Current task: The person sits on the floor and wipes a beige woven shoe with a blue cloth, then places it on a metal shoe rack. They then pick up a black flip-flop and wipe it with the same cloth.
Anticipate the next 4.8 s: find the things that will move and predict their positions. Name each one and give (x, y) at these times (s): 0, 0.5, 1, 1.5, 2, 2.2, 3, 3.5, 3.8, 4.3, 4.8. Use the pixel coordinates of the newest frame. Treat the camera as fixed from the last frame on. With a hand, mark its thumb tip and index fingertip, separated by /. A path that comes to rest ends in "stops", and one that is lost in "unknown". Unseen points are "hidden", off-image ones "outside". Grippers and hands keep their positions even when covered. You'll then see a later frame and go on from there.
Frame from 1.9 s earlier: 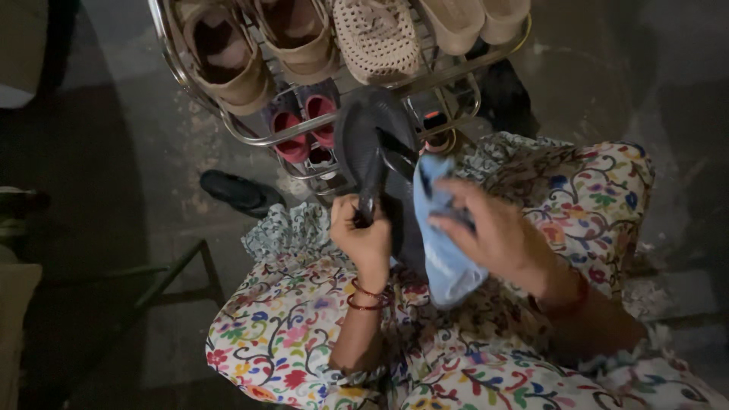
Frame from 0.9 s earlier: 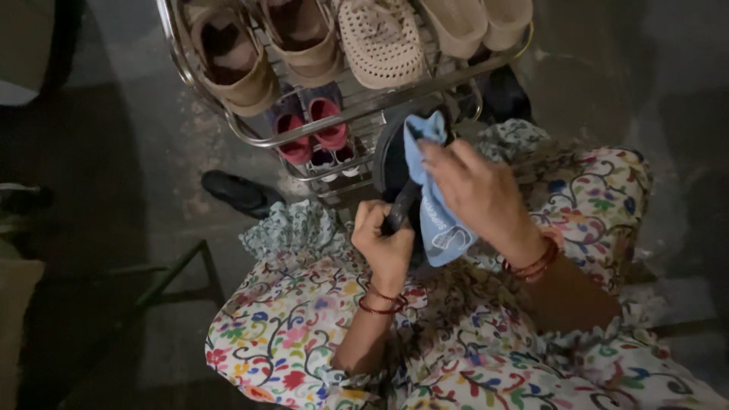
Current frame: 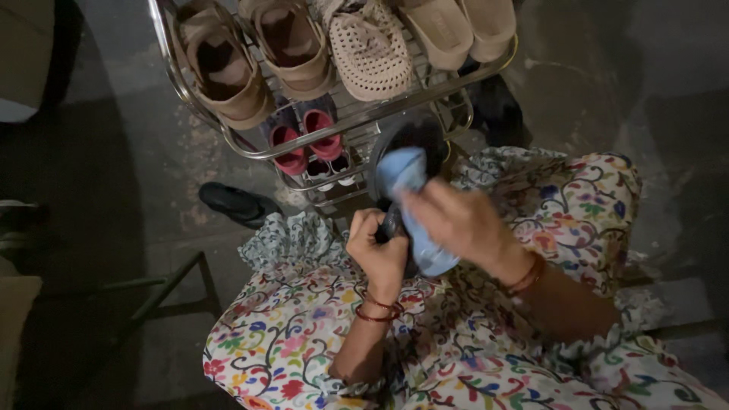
black flip-flop: (401, 191) (409, 192) (403, 197) (420, 207) (420, 206) (421, 212) (426, 188) (409, 158) (423, 101) (416, 92) (373, 115)
light blue cloth: (415, 211) (402, 225) (450, 221) (450, 179) (457, 180) (437, 204) (452, 199) (472, 186) (490, 217) (485, 230) (501, 223)
left hand: (393, 223)/(387, 222) (395, 222)/(389, 218) (388, 218)/(383, 220) (411, 239)/(411, 215) (407, 236)/(408, 221) (414, 239)/(416, 213) (393, 197)/(386, 213) (372, 173)/(369, 182) (369, 114)/(359, 113) (366, 109)/(356, 112) (385, 113)/(376, 112)
right hand: (418, 207)/(407, 188) (410, 227)/(396, 211) (446, 218)/(442, 199) (445, 173)/(434, 151) (457, 155)/(442, 136) (447, 191)/(430, 177) (449, 196)/(446, 182) (484, 179)/(482, 170) (498, 202)/(493, 207) (483, 211)/(481, 217) (499, 219)/(498, 224)

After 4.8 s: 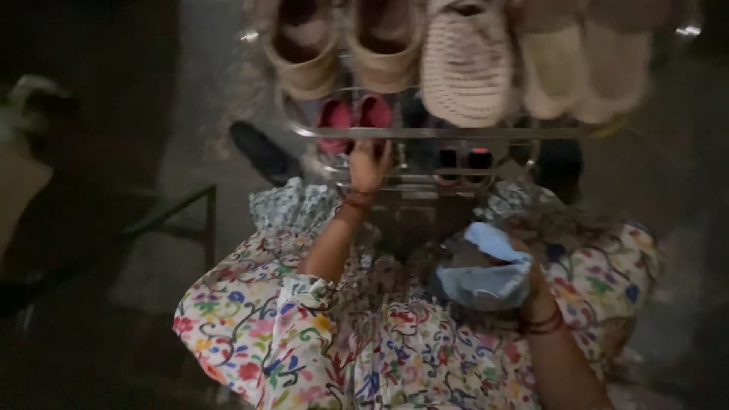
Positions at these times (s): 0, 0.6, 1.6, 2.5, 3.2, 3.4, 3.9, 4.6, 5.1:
black flip-flop: (265, 155) (265, 155) (312, 264) outside outside outside outside outside outside
light blue cloth: (485, 271) (567, 362) (533, 339) (404, 308) (411, 305) (417, 309) (443, 294) (434, 264) (441, 274)
left hand: (389, 139)/(379, 136) (329, 175)/(323, 145) (315, 218)/(326, 219) (344, 266)/(380, 251) (331, 274)/(371, 248) (323, 275)/(361, 246) (396, 275)/(393, 257) (398, 290)/(394, 271) (394, 279)/(380, 250)
right hand: (483, 267)/(483, 271) (522, 332)/(524, 337) (523, 328)/(524, 328) (401, 319)/(400, 296) (408, 311)/(411, 287) (422, 305)/(425, 284) (454, 295)/(454, 272) (436, 266)/(433, 248) (437, 276)/(438, 254)

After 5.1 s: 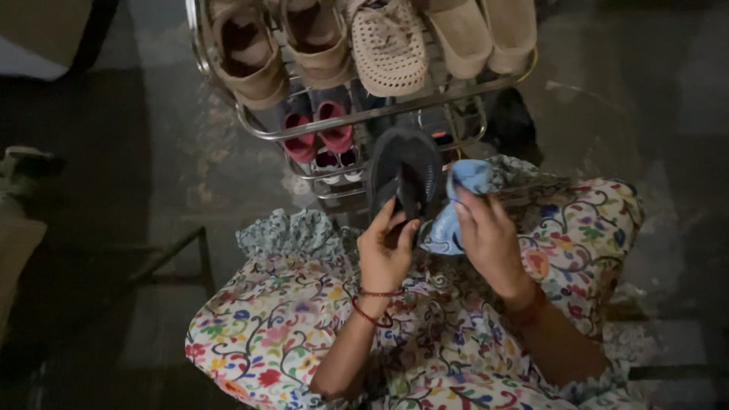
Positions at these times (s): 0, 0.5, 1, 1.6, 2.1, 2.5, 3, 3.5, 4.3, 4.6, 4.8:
black flip-flop: (402, 194) (396, 204) (384, 198) (374, 201) (381, 195) (389, 200) (392, 195) (392, 194) (409, 187) (399, 186) (409, 186)
light blue cloth: (458, 205) (436, 235) (423, 227) (413, 230) (412, 219) (434, 231) (433, 229) (423, 210) (460, 222) (425, 188) (441, 210)
left hand: (412, 225)/(398, 198) (404, 217)/(385, 192) (387, 212)/(367, 189) (379, 216)/(358, 193) (386, 210)/(366, 184) (386, 210)/(370, 182) (397, 215)/(380, 191) (401, 218)/(385, 194) (416, 215)/(399, 188) stops
right hand: (454, 208)/(454, 186) (427, 247)/(425, 230) (414, 243)/(411, 228) (404, 248)/(405, 231) (405, 233)/(407, 213) (431, 234)/(432, 219) (431, 225)/(431, 212) (413, 228)/(415, 201) (520, 206)/(475, 197) (421, 207)/(421, 183) (435, 229)/(433, 211)

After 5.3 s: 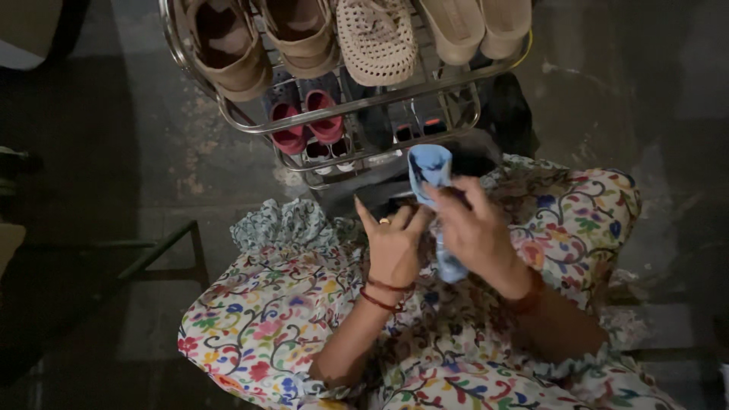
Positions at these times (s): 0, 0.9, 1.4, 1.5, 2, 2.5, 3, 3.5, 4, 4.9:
black flip-flop: (404, 182) (397, 192) (396, 191) (392, 189) (398, 191) (402, 208) (406, 207) (450, 207) (437, 208) (423, 199)
light blue cloth: (435, 199) (452, 206) (450, 218) (446, 216) (449, 210) (456, 228) (466, 230) (478, 266) (461, 262) (508, 178)
left hand: (414, 231)/(423, 209) (414, 228)/(428, 207) (423, 228)/(431, 215) (428, 230)/(426, 221) (382, 219)/(395, 186) (345, 199)/(373, 166) (356, 213)/(363, 193) (409, 260)/(410, 246) (414, 249)/(417, 251) (395, 209)/(387, 181)
right hand: (442, 212)/(431, 191) (460, 214)/(454, 194) (447, 215)/(459, 195) (433, 212)/(452, 187) (438, 184)/(447, 173) (443, 202)/(449, 191) (456, 228)/(461, 211) (469, 262)/(478, 263) (467, 278)/(474, 282) (528, 147)/(529, 123)

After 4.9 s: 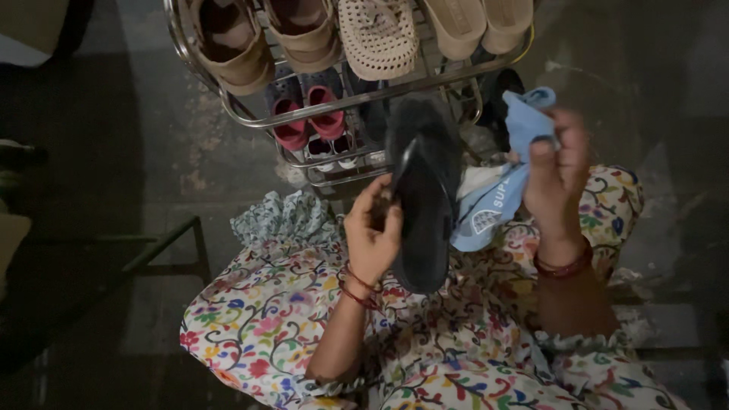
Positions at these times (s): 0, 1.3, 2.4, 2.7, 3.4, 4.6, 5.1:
black flip-flop: (423, 194) (411, 196) (416, 202) (427, 210) (408, 187) (396, 180) (373, 175)
light blue cloth: (508, 171) (438, 192) (455, 222) (455, 202) (418, 222) (403, 226) (414, 245)
left hand: (395, 204)/(386, 177) (393, 221)/(395, 205) (385, 219)/(390, 210) (392, 223)/(400, 214) (391, 222)/(392, 208) (382, 209)/(380, 207) (371, 196)/(361, 206)
right hand: (527, 140)/(528, 115) (430, 185)/(421, 161) (461, 221)/(445, 197) (457, 199)/(446, 173) (419, 222)/(419, 202) (415, 232)/(404, 217) (428, 255)/(419, 241)

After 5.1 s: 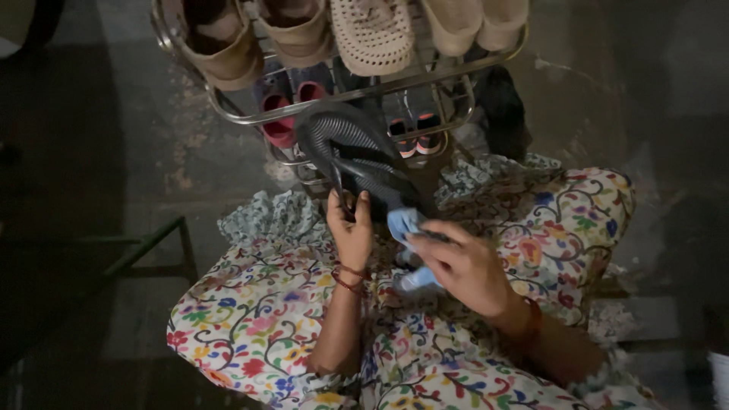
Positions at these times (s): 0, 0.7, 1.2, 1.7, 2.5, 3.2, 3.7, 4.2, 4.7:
black flip-flop: (367, 173) (390, 186) (398, 193) (411, 201) (417, 206) (411, 203) (387, 190) (353, 174) (349, 176)
light blue cloth: (409, 243) (432, 217) (433, 220) (431, 197) (439, 189) (432, 180) (441, 235) (386, 231) (390, 236)
left hand: (365, 194)/(355, 205) (383, 209)/(376, 209) (384, 209)/(375, 214) (397, 228)/(392, 216) (398, 227)/(395, 214) (394, 217)/(385, 220) (379, 205)/(374, 207) (353, 197)/(347, 202) (349, 197)/(339, 206)
right hand: (424, 253)/(414, 238) (437, 193)/(439, 166) (429, 190)/(426, 175) (431, 163)/(418, 151) (445, 164)/(435, 149) (436, 170)/(428, 158) (450, 235)/(443, 217) (409, 264)/(386, 240) (416, 242)/(390, 226)

